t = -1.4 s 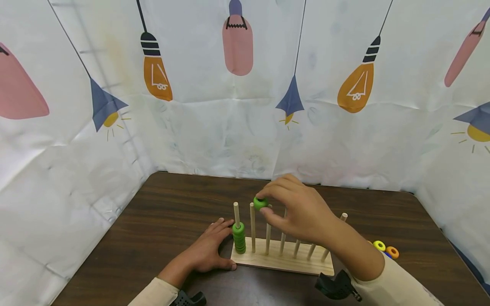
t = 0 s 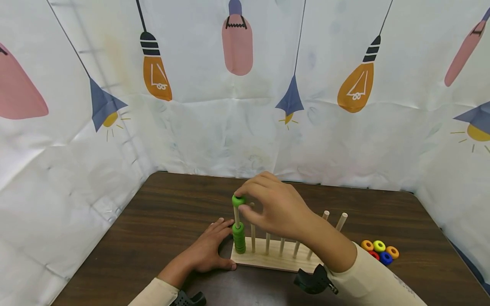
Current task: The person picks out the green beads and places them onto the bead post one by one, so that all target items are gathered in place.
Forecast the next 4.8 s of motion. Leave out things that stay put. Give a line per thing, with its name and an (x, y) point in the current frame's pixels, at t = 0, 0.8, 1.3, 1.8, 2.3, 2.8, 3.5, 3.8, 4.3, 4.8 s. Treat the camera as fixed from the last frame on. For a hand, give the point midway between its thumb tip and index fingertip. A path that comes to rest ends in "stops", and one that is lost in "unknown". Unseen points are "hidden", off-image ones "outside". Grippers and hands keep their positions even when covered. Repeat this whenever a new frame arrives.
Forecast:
green wooden bead: (239, 201) (238, 222) stops
right hand: (230, 204) (232, 205) (270, 205) (307, 206) (342, 212) (361, 232) (366, 271) (364, 279) (366, 277) (361, 276)

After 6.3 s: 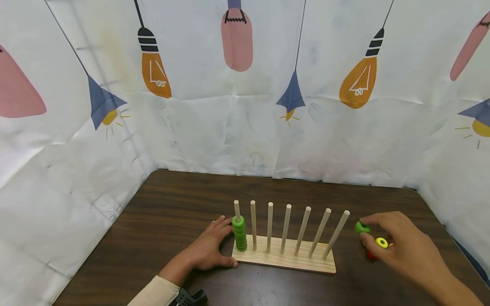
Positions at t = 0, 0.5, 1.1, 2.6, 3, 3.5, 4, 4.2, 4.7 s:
green wooden bead: (362, 227) (362, 218) (361, 211) (337, 207) (330, 206) (323, 206) (314, 205) (309, 206) (301, 205)
right hand: (357, 235) (357, 224) (358, 217) (331, 211) (324, 210) (317, 209) (306, 209) (302, 208) (293, 207)

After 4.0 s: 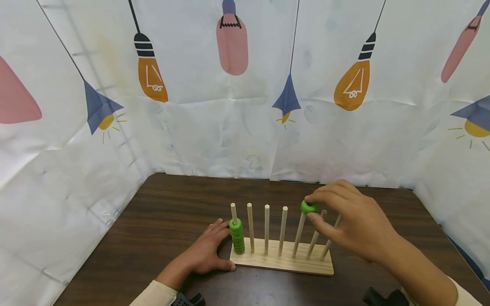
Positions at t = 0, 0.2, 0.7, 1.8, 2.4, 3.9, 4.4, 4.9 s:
green wooden bead: (309, 207) (305, 207) (297, 207) (279, 205) (272, 203) (248, 204) (238, 202) (233, 202)
right hand: (301, 210) (297, 210) (289, 209) (272, 209) (264, 208) (239, 207) (229, 206) (224, 206)

